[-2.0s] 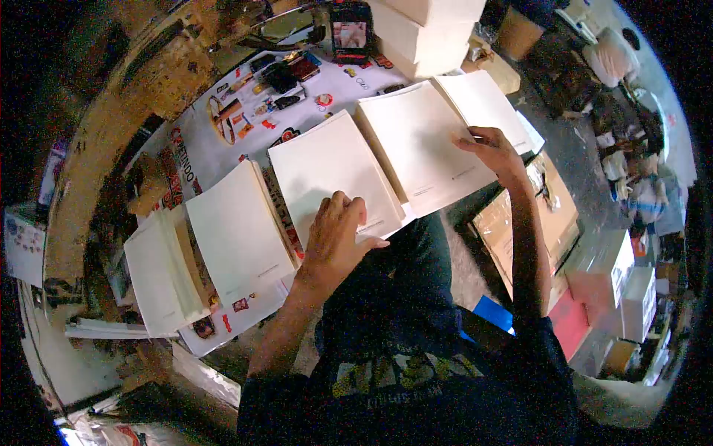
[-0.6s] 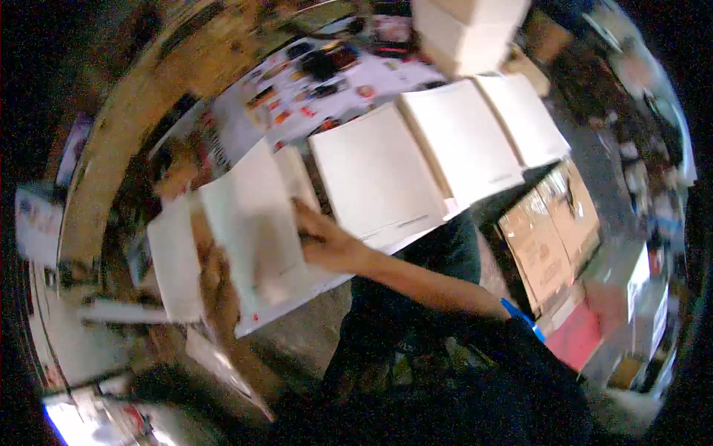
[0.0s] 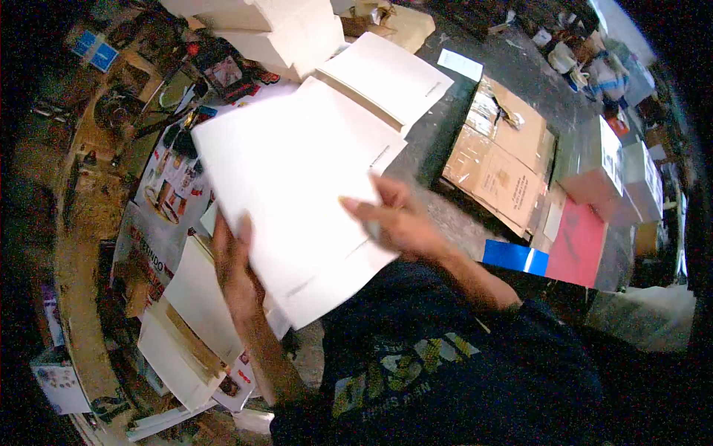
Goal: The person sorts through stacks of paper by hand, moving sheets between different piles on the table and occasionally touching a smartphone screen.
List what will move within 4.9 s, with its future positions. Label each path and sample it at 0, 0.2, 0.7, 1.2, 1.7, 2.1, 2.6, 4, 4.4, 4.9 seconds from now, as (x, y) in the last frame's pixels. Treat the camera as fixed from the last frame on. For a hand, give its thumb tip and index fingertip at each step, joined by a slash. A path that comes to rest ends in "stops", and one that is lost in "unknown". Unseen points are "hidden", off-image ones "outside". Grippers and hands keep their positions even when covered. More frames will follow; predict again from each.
bundle of white paper sheets: (295, 195) (444, 72) (387, 95) (332, 137) (268, 220) (248, 225) (200, 314) (173, 362) stops
left hand: (241, 209)/(232, 187) (377, 146)/(361, 133) (327, 170)/(312, 168) (278, 268)/(265, 252) (246, 334)/(220, 319) (199, 374)/(190, 366) (181, 355)/(177, 352) (224, 386)/(215, 380) (231, 388)/(222, 384) (225, 394)/(216, 391)
right hand: (347, 194)/(344, 193) (487, 87)/(482, 80) (422, 91)/(422, 79) (350, 126)/(355, 106) (274, 208)/(284, 175) (252, 241)/(252, 208) (213, 340)/(198, 319) (271, 433)/(269, 429) (283, 445)/(278, 442) outside

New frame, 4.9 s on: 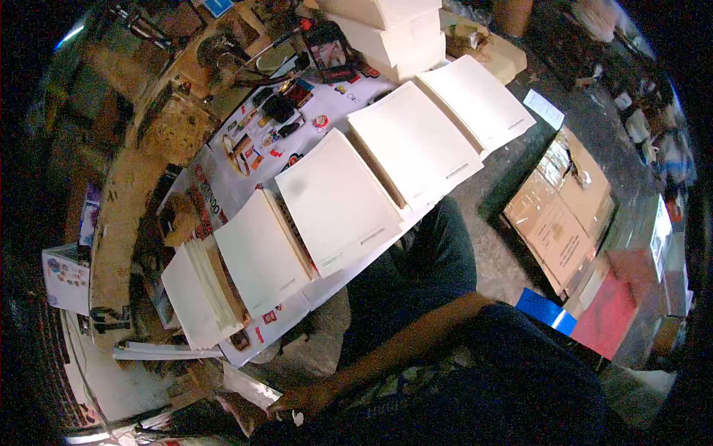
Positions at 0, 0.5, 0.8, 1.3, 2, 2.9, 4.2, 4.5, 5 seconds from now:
bundle of white paper sheets: hidden hidden hidden hidden (478, 101) (419, 141) (335, 190) (272, 250) (230, 263)
left hand: (241, 338)/(233, 333) (210, 313)/(202, 308) (187, 282)/(180, 278) (178, 202)/(165, 193) (465, 169)/(445, 159) (355, 234)/(344, 221) (202, 328)/(201, 312) (227, 291)/(226, 284) (220, 270)/(184, 263)
right hand: (289, 421)/(276, 415) (294, 416)/(273, 408) (299, 407)/(276, 395) (366, 307)/(336, 284) (523, 114)/(528, 103) (486, 104)/(470, 123) (326, 202)/(338, 169) (272, 258)/(277, 222) (299, 220)/(294, 208)

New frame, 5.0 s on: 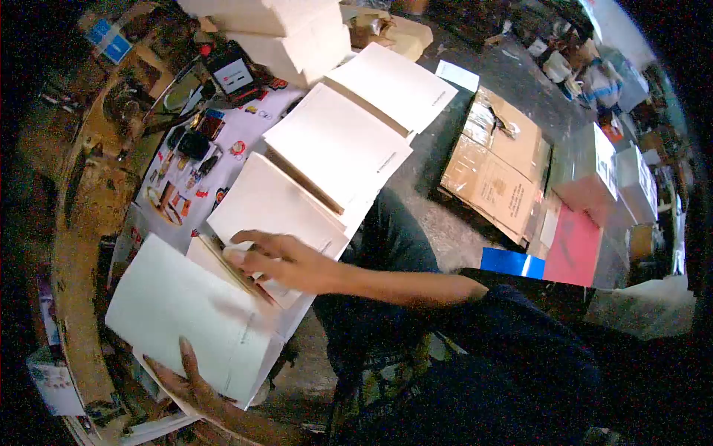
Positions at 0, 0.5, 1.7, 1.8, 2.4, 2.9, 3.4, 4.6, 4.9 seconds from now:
bundle of white paper sheets: (192, 318) (447, 128) (331, 136) (308, 160) (271, 226) (199, 319) (172, 361) stops
left hand: (183, 336)/(148, 339) (378, 157)/(357, 138) (250, 305)/(237, 288) (252, 320)/(231, 299) (193, 375)/(189, 364) (197, 352)/(186, 346) (172, 388)/(158, 394) (173, 384)/(162, 386) (174, 384)/(164, 386)
right hand: (241, 262)/(233, 249) (470, 139)/(469, 141) (354, 131)/(351, 115) (331, 150)/(331, 131) (270, 229)/(273, 198) (208, 320)/(198, 297) (231, 116)/(234, 79) (247, 108)/(251, 88) (240, 107)/(243, 80)

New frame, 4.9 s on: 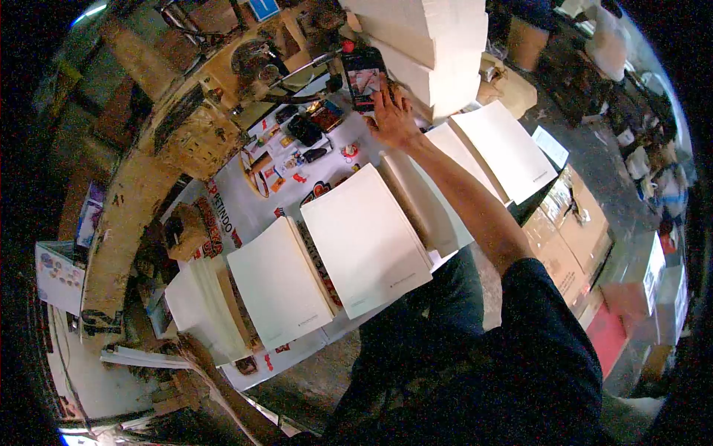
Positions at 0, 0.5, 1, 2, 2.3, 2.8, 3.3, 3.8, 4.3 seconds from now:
bundle of white paper sheets: hidden hidden hidden (504, 149) (509, 154) (517, 140) (462, 175) (450, 181) (363, 235)
left hand: (188, 333)/(177, 331) (189, 333)/(180, 330) (189, 332)/(175, 329) (481, 224)/(475, 207) (496, 227)/(480, 204) (432, 238)/(418, 223) (387, 282)/(378, 269) (366, 281)/(358, 272) (330, 327)/(301, 287)
right hand: (366, 115)/(377, 90) (358, 121)/(365, 100) (362, 113)/(370, 90) (528, 149)/(537, 146) (540, 155)/(544, 148) (549, 140)/(554, 131) (485, 144)/(486, 151) (479, 171)/(484, 152) (395, 214)/(407, 194)

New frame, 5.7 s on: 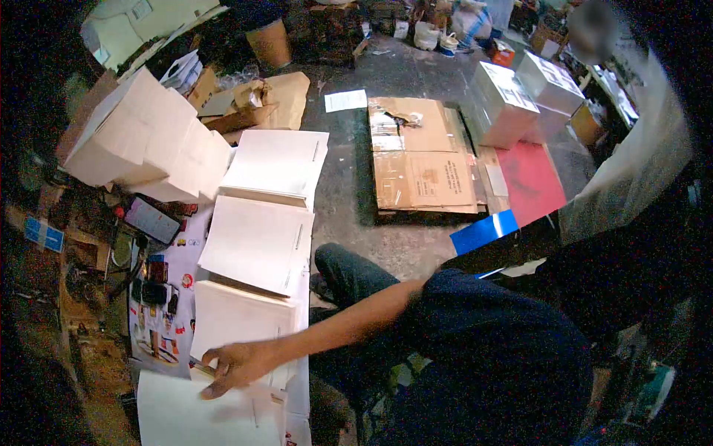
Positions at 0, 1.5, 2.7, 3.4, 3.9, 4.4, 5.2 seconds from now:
bundle of white paper sheets: hidden (296, 205) (267, 242) (254, 308) (252, 301) (247, 398) outside

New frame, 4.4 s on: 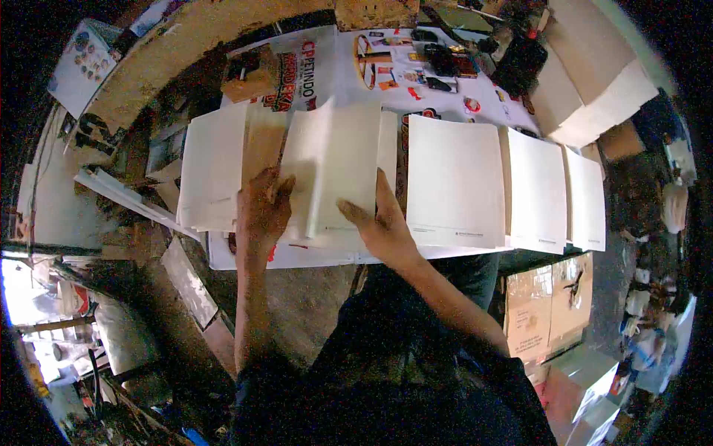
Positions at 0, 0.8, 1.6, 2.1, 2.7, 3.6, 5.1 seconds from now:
bundle of white paper sheets: (332, 173) (219, 167) stops
bundle of white paper sheets: hidden hidden (597, 213) (593, 199) (536, 195) (457, 185) (637, 274)
left hand: (270, 190)/(272, 175) (246, 149)/(244, 130) (557, 241)/(550, 229) (495, 258)/(496, 220) (392, 203)/(386, 195) (259, 203)/(254, 189) (566, 246)/(566, 222)
right hand: (349, 199)/(377, 160) (579, 217)/(593, 213) (620, 251)/(621, 248) (612, 237)/(613, 229) (572, 203)/(569, 190) (498, 182)/(507, 174) (640, 288)/(643, 276)

